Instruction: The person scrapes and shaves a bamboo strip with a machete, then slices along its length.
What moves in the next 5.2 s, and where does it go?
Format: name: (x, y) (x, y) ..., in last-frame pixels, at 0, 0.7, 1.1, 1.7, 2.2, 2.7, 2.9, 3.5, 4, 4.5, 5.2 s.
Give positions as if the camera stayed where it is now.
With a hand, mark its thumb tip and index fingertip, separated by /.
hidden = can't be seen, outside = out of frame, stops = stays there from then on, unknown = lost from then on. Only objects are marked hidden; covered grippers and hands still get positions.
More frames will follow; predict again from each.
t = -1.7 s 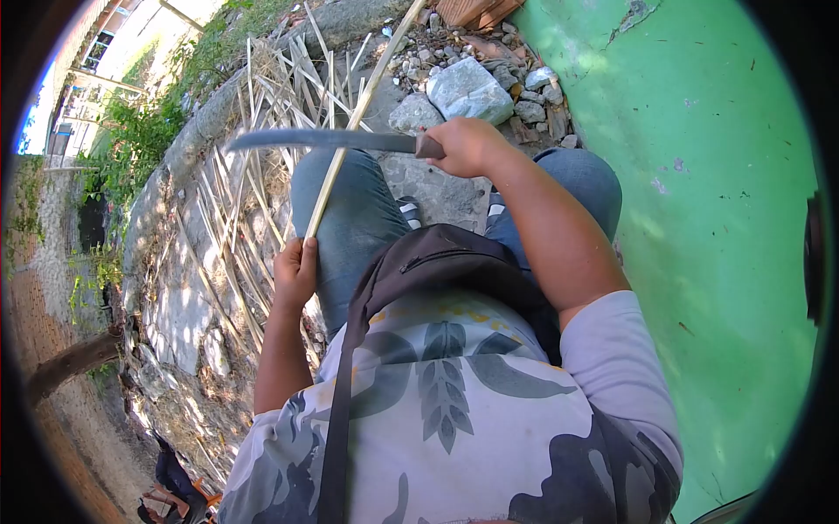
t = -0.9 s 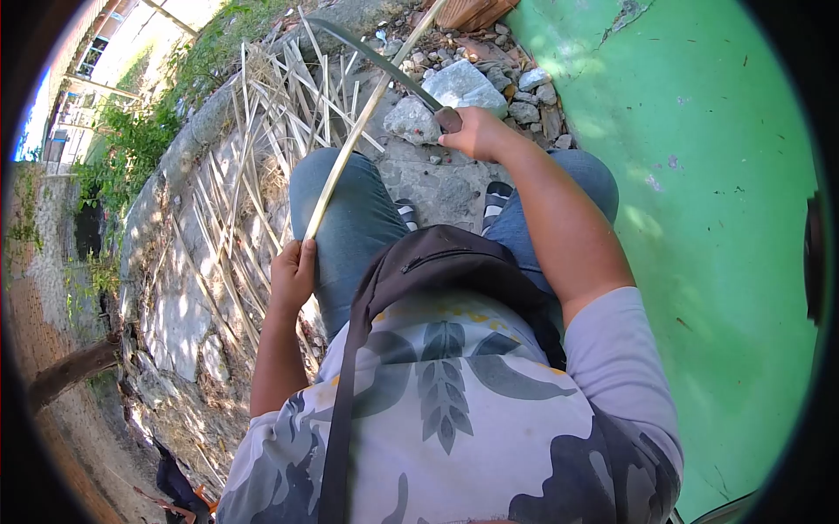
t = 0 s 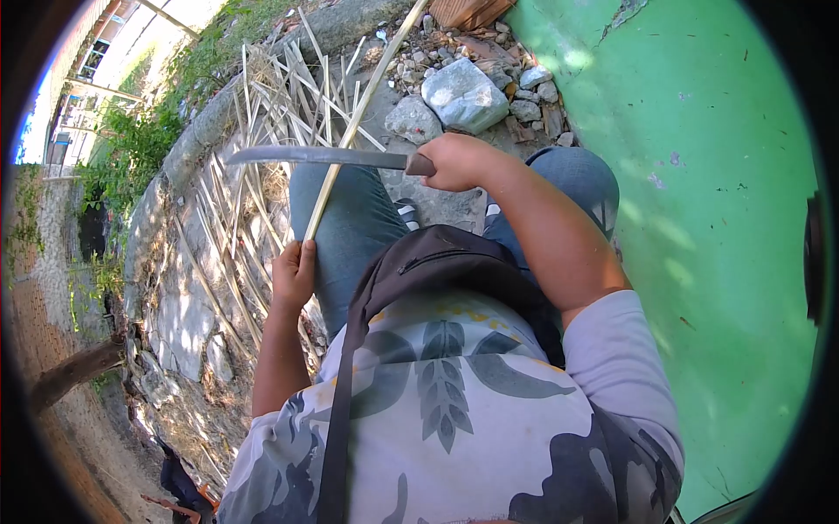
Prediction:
machete with wooden handle: (336, 156) (333, 161) (368, 85) (364, 98) (380, 74) (374, 68) (339, 154) (331, 178) (353, 64) (352, 80) (382, 65)
long bamboo strip: (359, 113) (355, 114) (361, 114) (362, 106) (364, 109) (362, 109) (358, 111) (360, 109) (376, 84) (401, 68) (381, 149)
left hand: (311, 240)/(308, 263) (310, 240)/(309, 261) (311, 240)/(307, 263) (312, 241)/(308, 262) (312, 240)/(308, 263) (311, 242)/(306, 264) (311, 240)/(307, 264) (310, 244)/(305, 267) (311, 255)/(308, 279) (309, 258)/(306, 280) (259, 290)/(248, 271)
right hand: (426, 183)/(426, 167) (425, 178)/(428, 163) (436, 152)/(441, 140) (439, 159)/(441, 144) (440, 145)/(442, 129) (436, 147)/(434, 132) (428, 184)/(432, 173) (429, 192)/(429, 176) (432, 138)/(450, 121) (435, 136)/(457, 120) (450, 97)/(463, 85)

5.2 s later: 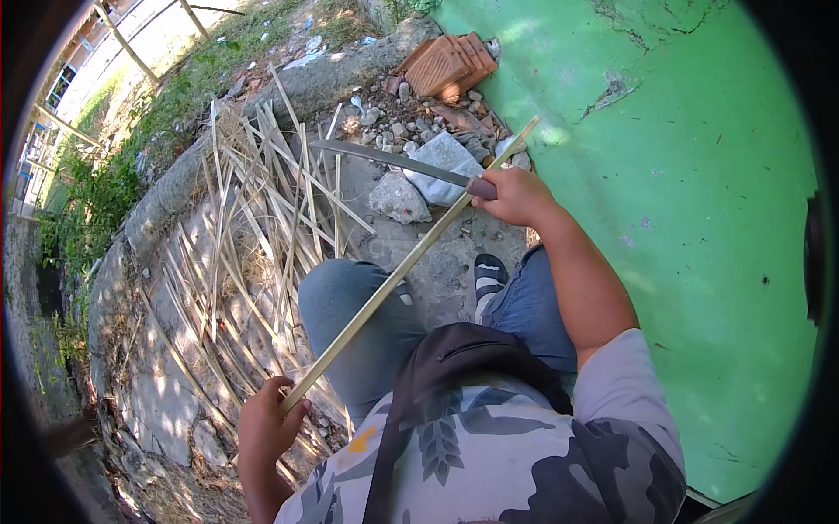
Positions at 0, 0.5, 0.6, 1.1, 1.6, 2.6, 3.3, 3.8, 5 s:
machete with wooden handle: (406, 162) (435, 135) (436, 139) (525, 97) (520, 72) (326, 188) (360, 167) (368, 180) (365, 175)
long bamboo strip: (414, 255) (393, 319) (407, 323) (557, 318) (543, 108) (337, 225) (441, 192) (453, 235) (426, 205)
left hand: (308, 406)/(287, 387) (262, 475)/(245, 468) (269, 477)/(257, 475) unknown
right hand: (477, 202)/(486, 188) (494, 194)/(503, 182) (499, 199)/(507, 186) (554, 193)/(558, 182) (549, 180)/(549, 168) (406, 244)/(406, 227) (433, 240)/(432, 228) (436, 252)/(432, 241) (436, 251)/(437, 240)

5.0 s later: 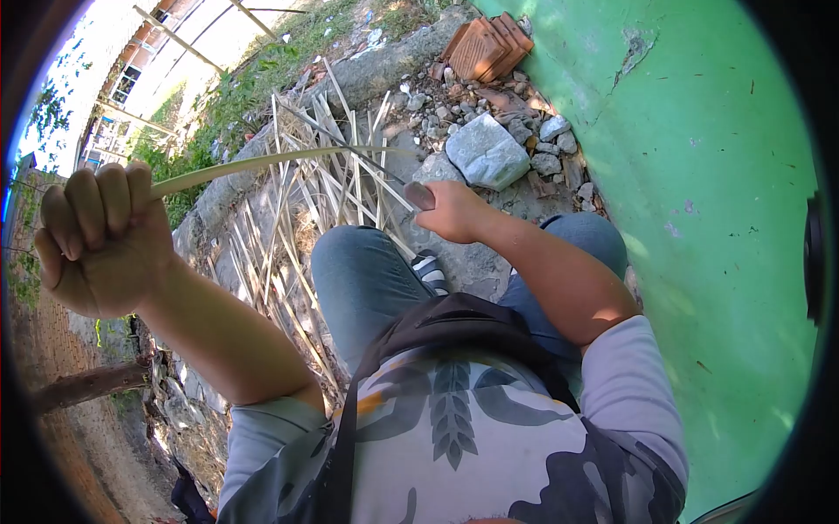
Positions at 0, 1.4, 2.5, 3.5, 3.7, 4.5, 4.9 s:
machete with wooden handle: (351, 149) (368, 151) (360, 157) (364, 168) (343, 147) (356, 152) (335, 151)
long bamboo strip: (282, 157) (300, 156) (289, 173) (256, 197) (234, 168) (259, 171) (260, 167)
left hand: (39, 242)/(74, 255) (43, 264)/(82, 270) (56, 298)/(100, 297) (51, 307)/(109, 304) (53, 294)/(110, 288) (52, 278)/(102, 281) (51, 278)/(104, 280)
right hand: (421, 218)/(427, 209) (430, 213)/(433, 205) (430, 215)/(433, 207) (437, 214)/(444, 209) (423, 215)/(426, 203) (427, 222)/(431, 217) (415, 224)/(414, 214)

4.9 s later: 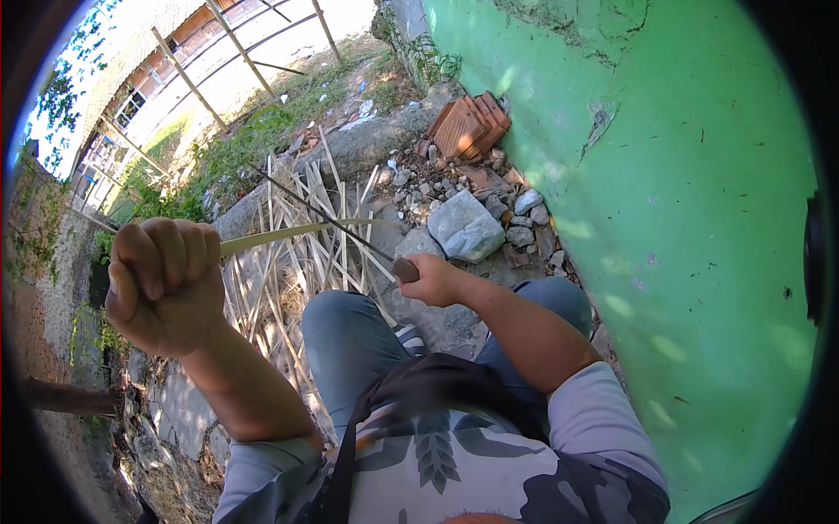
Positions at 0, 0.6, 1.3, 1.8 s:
machete with wooden handle: (334, 221) (347, 227) (363, 227) (355, 223)
right hand: (401, 290)/(399, 282) (409, 287)/(411, 283) (421, 285)/(423, 279) (418, 285)/(422, 277)

